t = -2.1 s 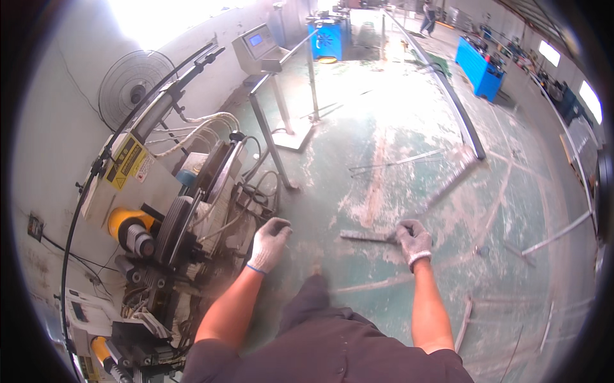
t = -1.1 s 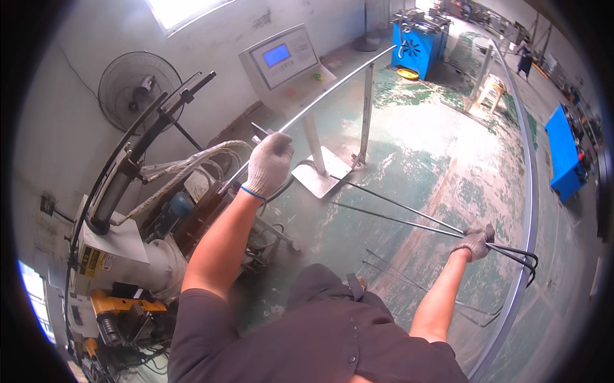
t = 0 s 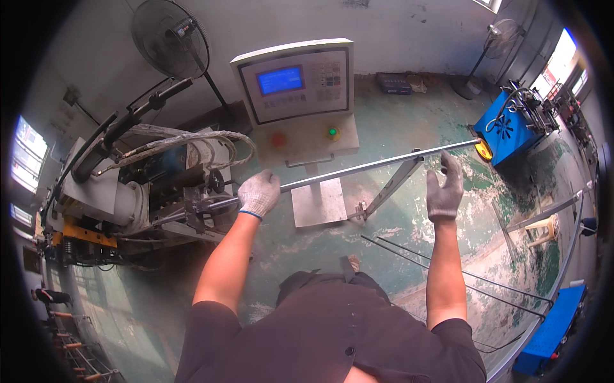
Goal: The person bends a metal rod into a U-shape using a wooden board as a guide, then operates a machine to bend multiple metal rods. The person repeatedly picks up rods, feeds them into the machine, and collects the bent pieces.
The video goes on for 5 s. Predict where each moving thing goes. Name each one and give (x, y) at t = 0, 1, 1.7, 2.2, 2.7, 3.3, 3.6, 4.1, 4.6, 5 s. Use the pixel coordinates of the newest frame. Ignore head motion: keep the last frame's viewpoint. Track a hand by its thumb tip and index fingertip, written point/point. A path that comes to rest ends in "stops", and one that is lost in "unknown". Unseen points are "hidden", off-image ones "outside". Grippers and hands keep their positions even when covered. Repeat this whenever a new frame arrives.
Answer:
right hand: (435, 173)/(447, 156) (340, 72)/(333, 40) (339, 71)/(332, 40) (333, 76)/(330, 40) (336, 72)/(329, 40) (342, 65)/(334, 41) (338, 67)/(330, 41) (342, 65)/(332, 41) (342, 65)/(332, 40) (337, 73)/(329, 38)

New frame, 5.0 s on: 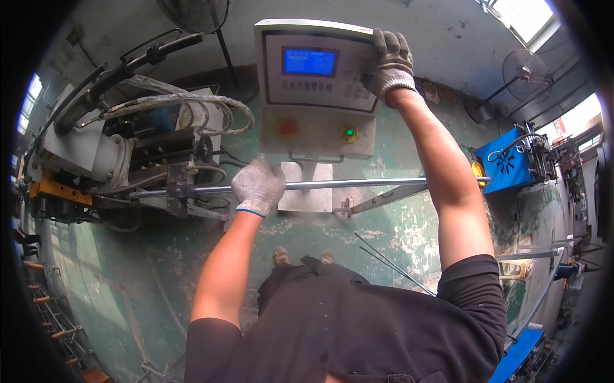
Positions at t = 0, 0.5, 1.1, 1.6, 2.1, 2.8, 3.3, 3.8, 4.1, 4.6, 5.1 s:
right hand: (371, 69)/(376, 29) (360, 65)/(374, 29) (357, 65)/(373, 30) (356, 65)/(374, 29) (356, 66)/(374, 28) (358, 65)/(372, 29) (357, 66)/(373, 29) (353, 66)/(373, 28) (362, 67)/(373, 30) (365, 67)/(374, 30) (381, 61)/(375, 32)

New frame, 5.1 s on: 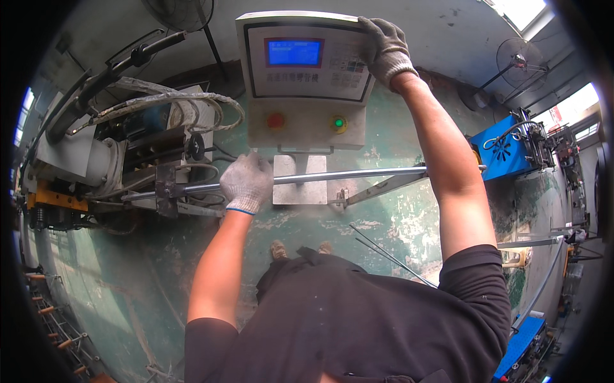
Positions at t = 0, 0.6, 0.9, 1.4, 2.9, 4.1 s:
left hand: (262, 161)/(255, 165) (261, 162)/(255, 163) (262, 161)/(255, 164) (260, 162)/(255, 162) (212, 297)/(215, 296) (129, 315)/(134, 315)
right hand: (368, 49)/(361, 19) (360, 58)/(362, 18) (360, 58)/(361, 19) (362, 55)/(360, 19) (196, 153)/(197, 143) (83, 267)/(83, 264)

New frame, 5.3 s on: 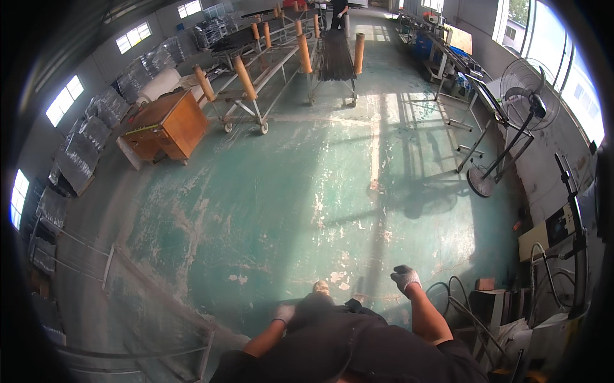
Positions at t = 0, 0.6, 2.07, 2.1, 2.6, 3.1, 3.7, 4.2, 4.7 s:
left hand: (292, 307)/(292, 308) (285, 219)/(283, 222) (304, 36)/(301, 37) (303, 37)/(300, 37) (308, 38)/(305, 38) (308, 39)/(306, 38) (308, 41)/(305, 39) (325, 54)/(324, 54) (339, 66)/(339, 66)
right hand: (392, 277)/(395, 272) (395, 233)/(396, 234) (339, 77)/(345, 77) (339, 77)/(345, 77) (339, 83)/(343, 86) (341, 81)/(343, 85) (342, 73)/(341, 75) (351, 81)/(351, 85) (320, 115)/(321, 117)

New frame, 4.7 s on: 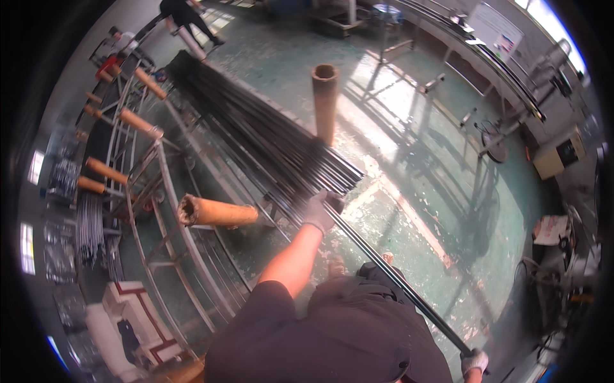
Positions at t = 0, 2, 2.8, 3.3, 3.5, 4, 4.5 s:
bundle of long straight metal rods: (326, 208) (542, 282) hidden hidden hidden hidden hidden
left hand: (327, 189)/(332, 194) (575, 288)/(573, 294) unknown
right hand: (461, 353)/(467, 355) (516, 356)/(516, 355) (550, 346)/(551, 344) unknown

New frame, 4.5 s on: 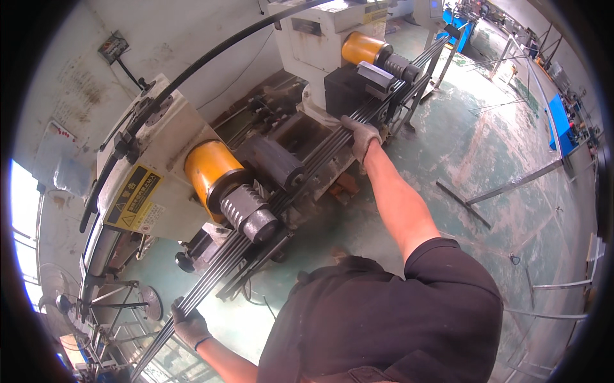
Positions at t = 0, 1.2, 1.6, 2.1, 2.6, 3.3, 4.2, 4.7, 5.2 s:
bundle of long straight metal rods: (278, 201) (289, 192) (285, 196) (285, 195) (298, 191) (309, 187) (311, 181) (259, 232) (213, 275)
left hand: (172, 306)/(173, 300) (175, 295)/(178, 290) (187, 287)/(194, 280) (179, 297)/(180, 292) (187, 303)/(181, 298) (188, 311)/(179, 304) (190, 305)/(194, 296) (195, 293)/(201, 283) (149, 349)/(150, 344)
right hand: (347, 113)/(343, 119) (359, 105)/(353, 114) (342, 119)/(343, 126) (347, 116)/(344, 119) (352, 117)/(350, 120) (361, 109)/(359, 109) (368, 107)/(367, 109) (369, 156)/(372, 146) (350, 248)/(350, 247)

